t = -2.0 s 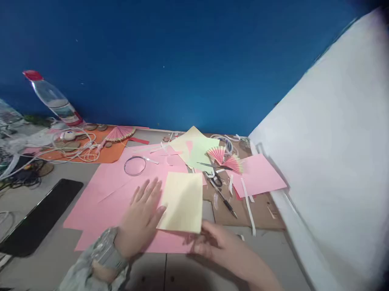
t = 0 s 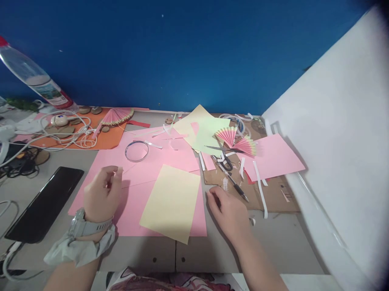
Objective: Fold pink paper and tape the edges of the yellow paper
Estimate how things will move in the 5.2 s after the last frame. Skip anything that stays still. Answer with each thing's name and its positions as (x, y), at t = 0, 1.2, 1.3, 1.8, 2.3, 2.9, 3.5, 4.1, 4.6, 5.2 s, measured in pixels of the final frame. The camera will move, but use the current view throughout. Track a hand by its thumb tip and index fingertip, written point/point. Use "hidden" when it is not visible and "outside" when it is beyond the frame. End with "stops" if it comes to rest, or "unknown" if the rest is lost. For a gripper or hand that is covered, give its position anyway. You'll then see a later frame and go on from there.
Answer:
pale yellow paper sheet: (172, 202) (174, 209) (175, 213) (177, 220) (178, 213) (174, 209) stops
left hand: (120, 172)/(119, 172) (159, 231)/(164, 202) (159, 244)/(166, 213) (150, 198)/(160, 183) (154, 204)/(161, 182) (152, 200)/(158, 180) stops
right hand: (212, 194)/(211, 198) (197, 199)/(210, 176) (196, 196)/(209, 172) (196, 207)/(207, 177) (195, 201)/(211, 170) (199, 190)/(209, 167) stops

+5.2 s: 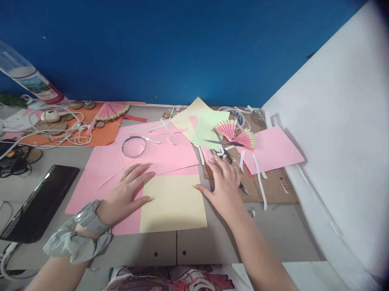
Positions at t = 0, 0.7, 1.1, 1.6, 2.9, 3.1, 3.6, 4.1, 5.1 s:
pale yellow paper sheet: (174, 202) (173, 203) (173, 202) (173, 202) (173, 202) (173, 203) (173, 206) (175, 211) (175, 198)
left hand: (151, 195)/(155, 174) (151, 195)/(154, 174) (153, 195)/(128, 156) (153, 195)/(132, 157) (152, 195)/(137, 159) (152, 195)/(138, 160) unknown
right hand: (198, 183)/(207, 162) (197, 183)/(207, 162) (197, 183)/(208, 163) (198, 183)/(208, 163) (197, 182)/(208, 163) (198, 182)/(208, 162) (192, 180)/(196, 155) (189, 172)/(193, 143) (198, 216)/(191, 194)

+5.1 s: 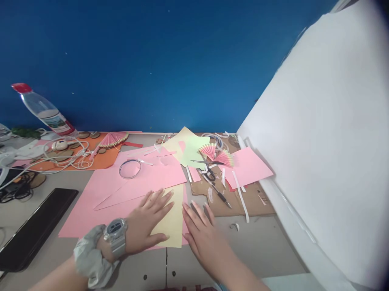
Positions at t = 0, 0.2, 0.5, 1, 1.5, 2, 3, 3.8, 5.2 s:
pale yellow paper sheet: (165, 215) (168, 216) (174, 217) (171, 215) stops
left hand: (169, 235)/(175, 204) (183, 236)/(181, 203) (182, 230)/(184, 201) (175, 224)/(181, 197) (173, 222)/(181, 198) (174, 226)/(184, 202) (174, 229)/(184, 202) (175, 229)/(183, 201) (154, 244)/(167, 207)
right hand: (187, 232)/(180, 210) (194, 235)/(186, 216) (201, 225)/(194, 219) (188, 241)/(185, 214) (192, 231)/(186, 213) (192, 230)/(186, 211) (192, 231)/(186, 213) (189, 237)/(186, 213) (188, 232)/(185, 209)

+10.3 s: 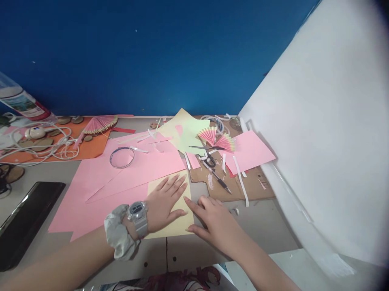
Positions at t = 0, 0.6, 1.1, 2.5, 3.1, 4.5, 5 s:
pale yellow paper sheet: (171, 205) (172, 205) (171, 205) (172, 203) (175, 216) (166, 223) (164, 224)
black and clear pen: (218, 178) (208, 168) (214, 159) (213, 161) (205, 212) (182, 220) (179, 228)
left hand: (188, 212)/(189, 183) (187, 210)/(188, 185) (187, 210)/(189, 184) (186, 209)/(189, 183) (185, 207)/(184, 181) (147, 179)/(148, 170) (135, 168)/(141, 167)
right hand: (190, 227)/(184, 200) (220, 178)/(224, 185) (193, 160)/(194, 167) (192, 163)/(196, 169) (194, 195)/(198, 191) (182, 208)/(187, 200) (180, 209)/(179, 208)

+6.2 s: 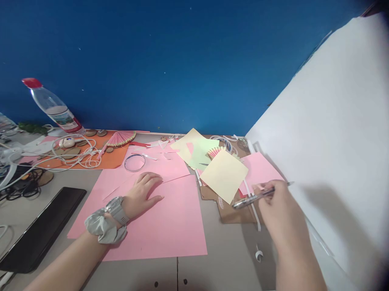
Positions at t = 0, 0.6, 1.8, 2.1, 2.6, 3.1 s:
black and clear pen: (258, 196) (209, 234) (252, 244) (255, 182) (251, 179) (251, 179)
left hand: (162, 195)/(163, 181) (161, 193)/(163, 180) (162, 195)/(165, 183) (160, 196)/(168, 191) (161, 195)/(167, 183) (161, 195)/(166, 183)
right hand: (252, 186)/(262, 189) (199, 209)/(208, 213) (221, 208)/(213, 198) (257, 195)/(257, 185) (218, 211)/(212, 197) (209, 206)/(207, 194)

